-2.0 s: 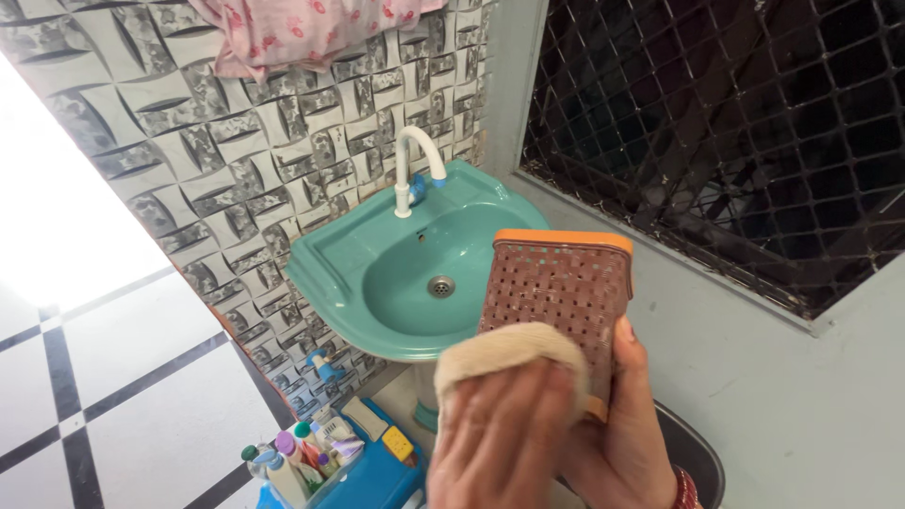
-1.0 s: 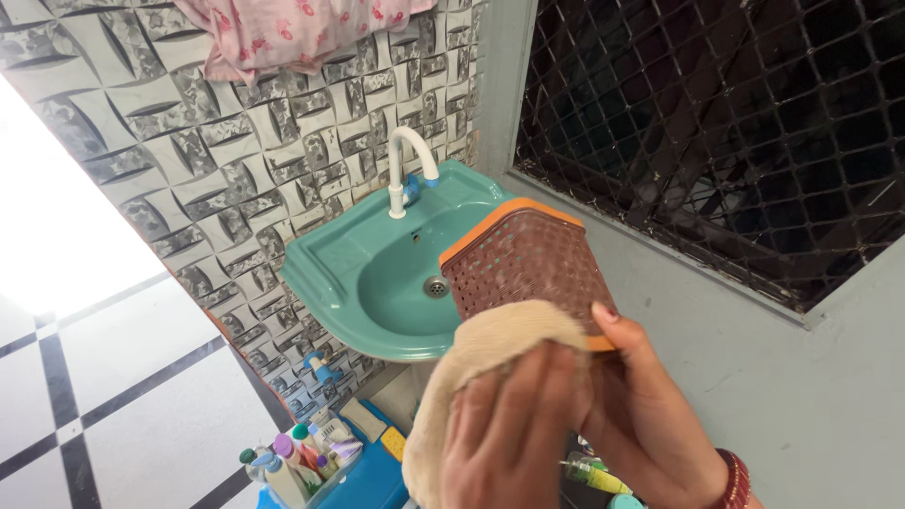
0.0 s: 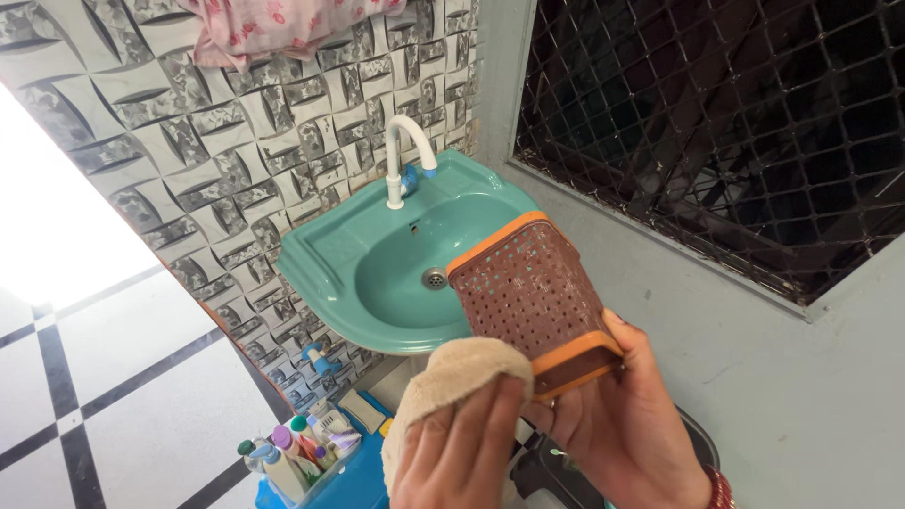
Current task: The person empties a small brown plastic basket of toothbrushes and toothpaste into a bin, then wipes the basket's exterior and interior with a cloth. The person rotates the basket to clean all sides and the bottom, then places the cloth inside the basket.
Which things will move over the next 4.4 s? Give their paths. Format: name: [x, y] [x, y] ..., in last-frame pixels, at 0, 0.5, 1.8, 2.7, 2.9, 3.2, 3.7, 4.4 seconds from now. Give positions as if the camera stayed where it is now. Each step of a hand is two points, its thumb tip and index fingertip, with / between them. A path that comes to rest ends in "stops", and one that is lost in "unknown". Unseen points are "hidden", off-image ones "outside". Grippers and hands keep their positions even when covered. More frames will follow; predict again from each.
brown plastic basket with orange rim: [533, 301] [557, 305] [564, 351] [571, 321] [597, 335] [583, 347] [570, 345] [542, 362]
beige cleaning cloth: [452, 379] [470, 414] [517, 371] [550, 362] [520, 382] [550, 334] [564, 344] [504, 388]
left hand: [502, 424]/[505, 371] [468, 470]/[442, 356] [500, 320]/[478, 254] [502, 323]/[460, 276] [448, 342]/[441, 310] [537, 325]/[522, 305] [573, 353]/[560, 316] [556, 376]/[486, 340]
right hand: [612, 312]/[541, 302] [623, 313]/[532, 314] [591, 360]/[527, 342] [613, 292]/[568, 288] [601, 304]/[554, 307] [599, 310]/[552, 318] [581, 386]/[546, 253] [560, 340]/[521, 294]

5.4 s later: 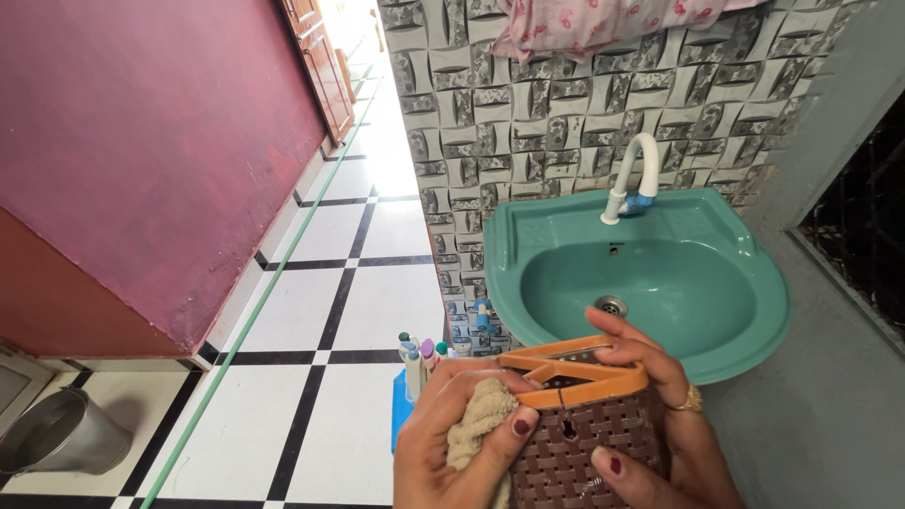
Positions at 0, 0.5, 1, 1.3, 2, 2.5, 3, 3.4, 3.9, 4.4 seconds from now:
brown plastic basket with orange rim: [583, 424] [577, 362] [563, 370] [595, 361] [581, 389] [576, 417] [548, 403] [547, 380] [525, 424] [481, 436]
beige cleaning cloth: [481, 424] [626, 377] [650, 398] [583, 405] [544, 425] [545, 403] [503, 453] [406, 453] [412, 391] [454, 337]
left hand: [528, 415]/[522, 391] [597, 427]/[608, 394] [629, 454]/[635, 407] [545, 426]/[537, 387] [542, 425]/[542, 386] [550, 403]/[546, 371] [504, 441]/[499, 406] [397, 419]/[396, 404] [365, 371]/[371, 358] [452, 345]/[450, 313]
right hand: [599, 453]/[602, 354] [578, 440]/[620, 328] [613, 395]/[630, 316] [551, 430]/[661, 300] [543, 437]/[616, 314] [565, 457]/[578, 328] [514, 463]/[568, 330] [527, 435]/[598, 303] [531, 497]/[546, 330] [458, 499]/[462, 348]

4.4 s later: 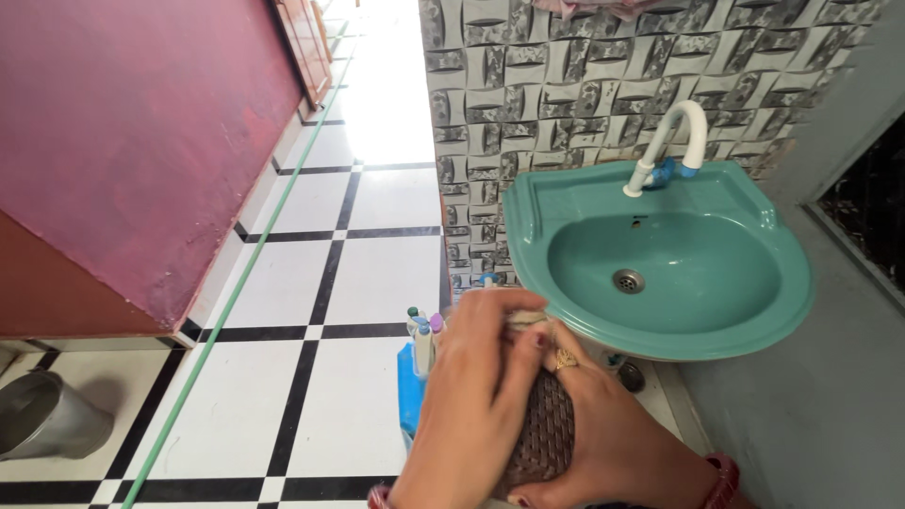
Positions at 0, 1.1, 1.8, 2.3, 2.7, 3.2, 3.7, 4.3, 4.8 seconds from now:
brown plastic basket with orange rim: [542, 424] [462, 438] [445, 427] [454, 444] [443, 424] [461, 417] [450, 416] [432, 399] [463, 375]
beige cleaning cloth: [526, 321] [516, 338] [510, 396] [517, 442] [521, 389] [546, 413] [508, 410] [605, 397] [540, 439]
left hand: [526, 329]/[520, 294] [470, 377]/[446, 381] [449, 340]/[439, 356] [444, 351]/[445, 374] [430, 345]/[421, 364] [439, 337]/[443, 322] [444, 335]/[442, 364] [365, 318]/[398, 354] [392, 283]/[435, 309]
right hand: [520, 491]/[514, 331] [544, 371]/[527, 315] [498, 373]/[487, 383] [486, 380]/[479, 389] [530, 393]/[514, 379] [541, 385]/[526, 383] [506, 387]/[501, 366] [663, 341]/[664, 319] [521, 360]/[529, 286]

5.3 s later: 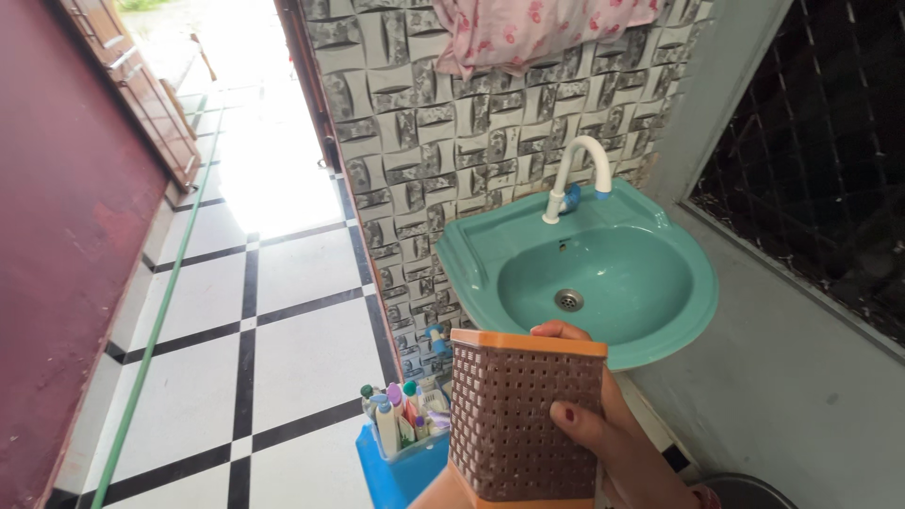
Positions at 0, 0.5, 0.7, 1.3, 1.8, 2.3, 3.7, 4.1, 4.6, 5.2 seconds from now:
brown plastic basket with orange rim: [526, 418] [550, 416] [561, 418] [663, 404] [668, 412] [655, 359] [625, 353] [641, 356] [622, 364] [631, 375]
beige cleaning cloth: [536, 494] [502, 504] [492, 506] [608, 390] [606, 431] [665, 424] [667, 425] [605, 394] [596, 394] [594, 372]
left hand: [441, 376]/[477, 373] [477, 433]/[501, 432] [482, 443]/[505, 440] [614, 403]/[576, 341] [618, 425]/[588, 386] [687, 412]/[609, 372] [660, 460]/[656, 414] [609, 437]/[593, 389] [607, 416]/[569, 390] [612, 436]/[618, 425]
right hand: [557, 408]/[543, 337] [616, 412]/[569, 376] [615, 399]/[582, 362] [641, 406]/[604, 309] [656, 392]/[597, 323] [655, 420]/[621, 292] [631, 419]/[630, 295] [625, 423]/[627, 294] [614, 444]/[598, 300] [598, 387]/[585, 305]

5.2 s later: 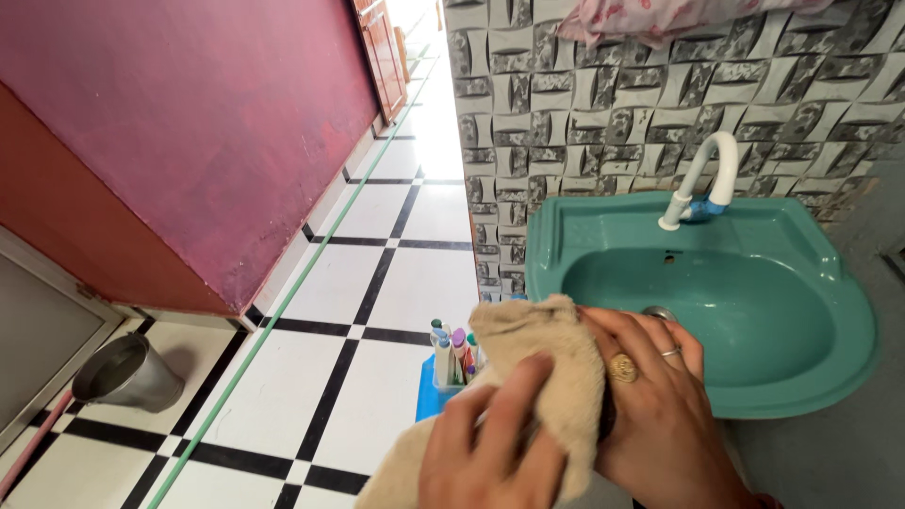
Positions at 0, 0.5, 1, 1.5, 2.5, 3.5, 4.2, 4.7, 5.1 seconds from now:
brown plastic basket with orange rim: [605, 403] [593, 355] [591, 336] [550, 428] [640, 346] [546, 342] [560, 339] [534, 418] [462, 428]
beige cleaning cloth: [544, 375] [551, 383] [506, 429] [419, 322] [517, 394] [517, 438] [480, 447] [399, 367] [419, 310]
left hand: [534, 439]/[539, 430] [559, 454]/[553, 437] [502, 468]/[502, 442] [439, 373]/[435, 310] [483, 465]/[492, 403] [540, 487]/[553, 442] [444, 410]/[422, 355] [391, 356]/[364, 300] [409, 343]/[402, 312]
right hand: [576, 401]/[576, 312] [577, 380]/[570, 294] [580, 404]/[606, 263] [571, 450]/[563, 317] [641, 362]/[678, 269] [535, 422]/[571, 340] [554, 414]/[596, 297] [569, 495]/[525, 319] [492, 493]/[463, 328]

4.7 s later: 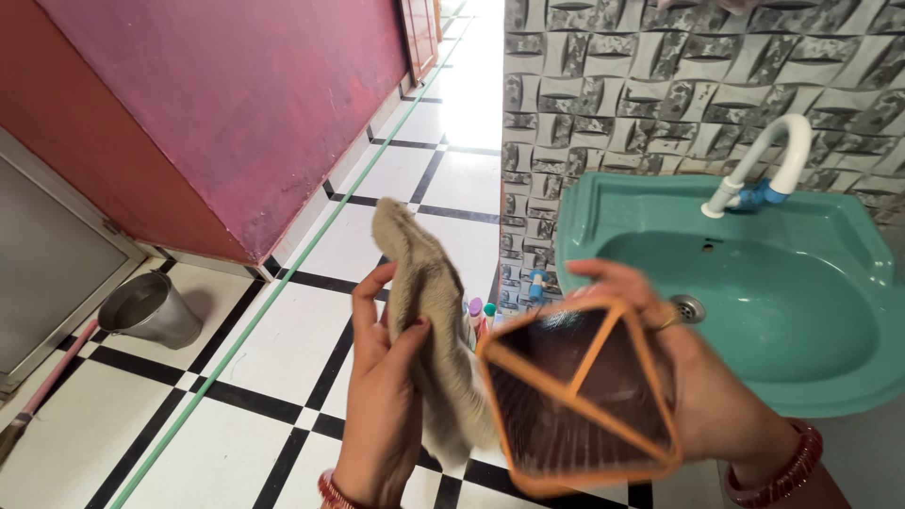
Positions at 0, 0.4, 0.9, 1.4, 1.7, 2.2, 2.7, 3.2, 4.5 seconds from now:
brown plastic basket with orange rim: [580, 396] [496, 399] [466, 370] [514, 345] [557, 358] [487, 363] [507, 367] [505, 336] [531, 288]
beige cleaning cloth: [431, 332] [455, 275] [446, 267] [433, 316] [428, 339] [465, 267] [428, 365] [375, 274] [480, 333]
left hand: [425, 320]/[398, 259] [444, 308]/[436, 275] [435, 295]/[428, 258] [442, 330]/[450, 324] [388, 277]/[439, 285] [463, 291]/[484, 290] [458, 287]/[484, 300] [315, 204]/[387, 196] [481, 343]/[493, 341]
right hand: [616, 477]/[573, 293] [530, 468]/[499, 298] [482, 417]/[472, 316] [533, 406]/[541, 298] [566, 359]/[588, 313] [516, 436]/[505, 280] [542, 448]/[525, 284] [529, 415]/[543, 258] [503, 337]/[544, 264]

